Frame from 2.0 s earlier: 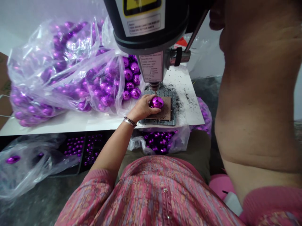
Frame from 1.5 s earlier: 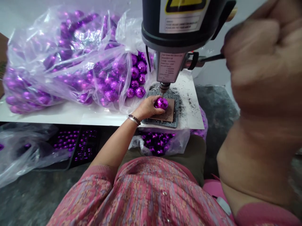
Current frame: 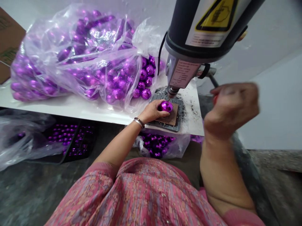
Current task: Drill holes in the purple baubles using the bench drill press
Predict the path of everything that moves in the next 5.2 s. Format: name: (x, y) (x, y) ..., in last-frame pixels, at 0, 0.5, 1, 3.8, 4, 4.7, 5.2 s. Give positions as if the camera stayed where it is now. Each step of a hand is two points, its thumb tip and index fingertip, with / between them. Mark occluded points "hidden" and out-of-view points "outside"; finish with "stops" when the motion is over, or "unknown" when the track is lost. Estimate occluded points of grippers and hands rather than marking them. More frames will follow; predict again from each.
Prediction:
drill press feed lever with red knob: (214, 82) (223, 73) (233, 64) hidden hidden hidden (217, 76)
shiny purple bauble: (166, 107) (157, 124) hidden hidden hidden hidden hidden
shiny purple bauble: (146, 94) (146, 94) (146, 93) (162, 104) (162, 104) (165, 107) (166, 107)
left hand: (166, 114)/(167, 102) (156, 133)/(161, 117) (143, 96)/(146, 88) (166, 108)/(165, 104) (166, 107)/(163, 105) (165, 113)/(165, 101) (166, 114)/(166, 104)

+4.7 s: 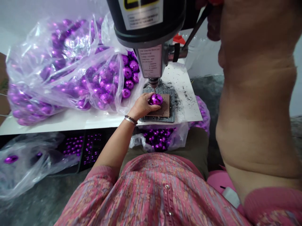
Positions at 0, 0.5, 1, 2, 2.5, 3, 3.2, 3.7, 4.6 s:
drill press feed lever with red knob: hidden (185, 57) (182, 62) (194, 45) (193, 46) (193, 48) (194, 46) (188, 47) (189, 48)
shiny purple bauble: (156, 100) (157, 101) (157, 100) (156, 102) (150, 128) hidden hidden hidden hidden
shiny purple bauble: (126, 94) (126, 94) (126, 94) (126, 94) (126, 94) (127, 93) (127, 94) (128, 86) (140, 101)
left hand: (158, 107)/(156, 95) (159, 107)/(158, 98) (159, 107)/(157, 98) (157, 110)/(156, 96) (150, 138)/(153, 120) (125, 96)/(126, 87) (127, 98)/(124, 89) (127, 96)/(132, 91) (142, 99)/(141, 96)

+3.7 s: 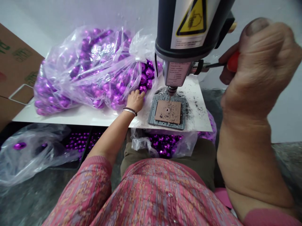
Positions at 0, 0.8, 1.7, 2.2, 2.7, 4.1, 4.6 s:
drill press feed lever with red knob: (220, 65) (220, 66) hidden hidden (224, 56) (205, 78) (215, 67)
shiny purple bauble: (142, 90) (153, 105) (162, 105) (166, 106) (168, 106) stops
left hand: (140, 99)/(144, 95) (156, 104)/(154, 101) (167, 107)/(163, 102) (169, 112)/(167, 101) (171, 114)/(168, 101) stops

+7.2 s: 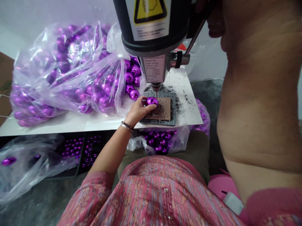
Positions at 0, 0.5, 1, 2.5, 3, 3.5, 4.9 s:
shiny purple bauble: (152, 102) (157, 103) (159, 103) (157, 105) (153, 132) hidden hidden
shiny purple bauble: (134, 95) (134, 95) (134, 95) (134, 95) (134, 95) (136, 96) (151, 102)
left hand: (156, 106)/(150, 99) (160, 110)/(158, 98) (162, 110)/(160, 100) (159, 113)/(157, 101) (152, 138)/(154, 121) (135, 96)/(132, 88) (157, 105)/(153, 97)

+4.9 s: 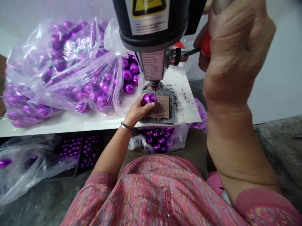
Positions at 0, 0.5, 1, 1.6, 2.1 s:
drill press feed lever with red knob: (194, 51) (196, 51) (194, 53) (186, 60) (188, 67)
shiny purple bauble: (150, 100) (153, 101) (155, 102) (157, 102) (158, 102)

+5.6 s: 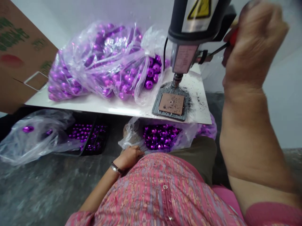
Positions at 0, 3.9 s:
shiny purple bauble: (149, 85) (157, 87)
left hand: (141, 157)/(143, 159) (155, 91)/(156, 82)
right hand: outside/(227, 25) (260, 21)/(226, 55)

